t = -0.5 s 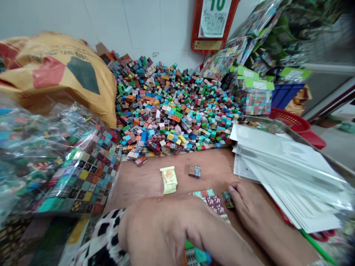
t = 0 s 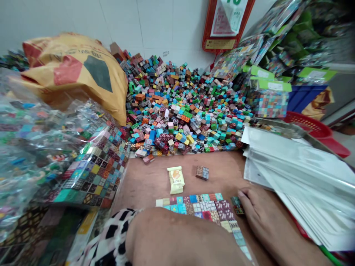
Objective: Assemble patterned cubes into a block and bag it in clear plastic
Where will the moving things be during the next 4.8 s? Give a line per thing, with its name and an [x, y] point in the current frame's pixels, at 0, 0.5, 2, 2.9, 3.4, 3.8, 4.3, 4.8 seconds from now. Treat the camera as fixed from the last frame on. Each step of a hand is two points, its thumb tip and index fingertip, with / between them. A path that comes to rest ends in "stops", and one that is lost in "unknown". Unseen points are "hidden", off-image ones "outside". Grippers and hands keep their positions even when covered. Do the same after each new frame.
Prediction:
maroon patterned cube strip: hidden hidden hidden [175, 135] [221, 166] [208, 176] [203, 171] [211, 170]
pink, blue and red cube strip: hidden hidden hidden [169, 143] [186, 161] stops

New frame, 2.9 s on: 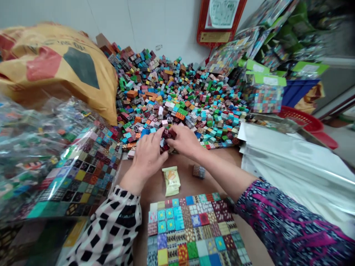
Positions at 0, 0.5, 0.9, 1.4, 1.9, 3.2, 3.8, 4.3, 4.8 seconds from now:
maroon patterned cube strip: [170, 134] [217, 165] [203, 177] [198, 172] [207, 171] [204, 171] [208, 168] [210, 163] [203, 171]
pink, blue and red cube strip: [163, 143] [182, 162] [185, 162] [182, 161] [185, 160] [188, 160] [180, 168] [178, 163] [188, 174]
left hand: [163, 150]/[162, 129] [182, 167]/[189, 147] [190, 168]/[191, 149] [188, 167]/[187, 150] [193, 161]/[184, 147] [192, 156]/[188, 149] [188, 164]/[180, 154] [183, 161]/[179, 149] [194, 183]/[201, 161]
right hand: [168, 140]/[169, 138] [217, 173]/[218, 171] [210, 186]/[208, 182] [202, 186]/[200, 177] [209, 181]/[208, 173] [203, 180]/[204, 173] [205, 175]/[208, 170] [208, 171]/[211, 167] [203, 180]/[203, 174]

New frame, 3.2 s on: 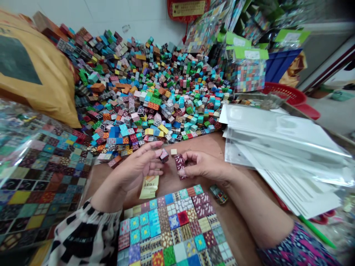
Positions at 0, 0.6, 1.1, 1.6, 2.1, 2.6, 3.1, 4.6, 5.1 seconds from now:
pale yellow snack packet: [149, 185] [149, 185] [149, 185] [149, 185] [135, 189] [134, 190] [137, 180] hidden hidden
maroon patterned cube strip: [180, 166] [184, 161] [186, 156] [183, 165] [176, 171] [177, 171] [178, 172] [184, 167] [184, 167]
pink, blue and red cube strip: [164, 156] [156, 166] [152, 162] [165, 171] stops
left hand: [164, 152]/[163, 144] [161, 161]/[157, 150] [153, 160]/[153, 145] [170, 182]/[178, 156] [134, 186]/[138, 173] [136, 189]/[131, 178] [130, 176]/[123, 174] unknown
right hand: [177, 177]/[181, 168] [181, 170]/[186, 164] [184, 165]/[189, 159] [183, 175]/[183, 168] [177, 173]/[177, 158] [178, 171]/[178, 159] [178, 169]/[178, 158] [175, 166]/[175, 158] unknown

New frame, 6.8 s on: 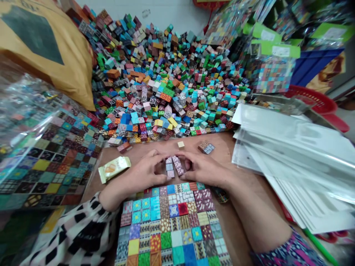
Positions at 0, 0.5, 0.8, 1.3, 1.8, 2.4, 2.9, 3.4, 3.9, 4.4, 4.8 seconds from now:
left hand: [169, 177]/[175, 155] [172, 176]/[179, 155] [170, 168]/[177, 157] [168, 167]/[171, 156] [167, 176]/[171, 159] [170, 175]/[175, 156] [168, 169]/[172, 158] [166, 168]/[168, 166] [166, 169]/[170, 166] [165, 166]/[169, 166] [170, 170]/[176, 164]
right hand: [184, 177]/[173, 156] [181, 180]/[172, 156] [181, 176]/[172, 157] [195, 147]/[192, 141] [207, 137]/[205, 134] [180, 175]/[172, 155] [184, 173]/[181, 159] [184, 169]/[182, 167] [182, 171]/[176, 166] [180, 170]/[177, 167] [180, 170]/[174, 164]

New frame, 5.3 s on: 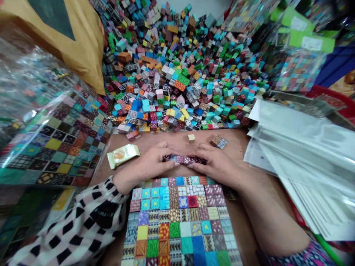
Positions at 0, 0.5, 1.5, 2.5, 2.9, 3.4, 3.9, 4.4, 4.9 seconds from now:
maroon patterned cube strip: [194, 160] [191, 162] [179, 181] [179, 182] [179, 182] stops
pink, blue and red cube strip: [174, 159] [171, 161] [154, 184] [155, 184] [154, 184] [154, 184] [151, 183] [152, 179] [152, 179]
left hand: [178, 162]/[184, 158] [178, 160]/[182, 158] [172, 147]/[177, 160] [139, 182]/[148, 175] [134, 190]/[142, 178] [138, 184]/[144, 172] [135, 184]/[142, 173] [138, 197]/[141, 175] [142, 203]/[148, 181]
right hand: [189, 164]/[182, 157] [188, 165]/[180, 160] [181, 183]/[175, 176] [181, 185]/[176, 180] [182, 184]/[177, 179] [181, 184]/[176, 180] [181, 185]/[175, 184] stops

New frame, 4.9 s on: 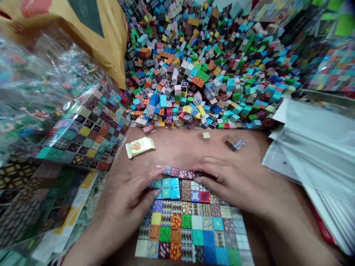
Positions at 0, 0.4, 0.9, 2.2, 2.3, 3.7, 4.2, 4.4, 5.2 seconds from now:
maroon patterned cube strip: [190, 175] [189, 175] [190, 175] [185, 176] [185, 176] [178, 176] [186, 175] stops
left hand: [157, 191]/[163, 172] [162, 196]/[171, 176] [167, 197]/[174, 178] [149, 175]/[148, 161] [149, 175]/[147, 162] [170, 208]/[172, 171] [163, 191]/[166, 164] [157, 180]/[159, 157] [155, 181]/[157, 157]
right hand: [195, 178]/[187, 177] [196, 179]/[186, 175] [195, 179]/[186, 174] [193, 181]/[184, 178] [193, 182]/[186, 180] [186, 209]/[177, 176] [205, 172]/[196, 150] [215, 159]/[204, 148] [221, 208]/[221, 176]

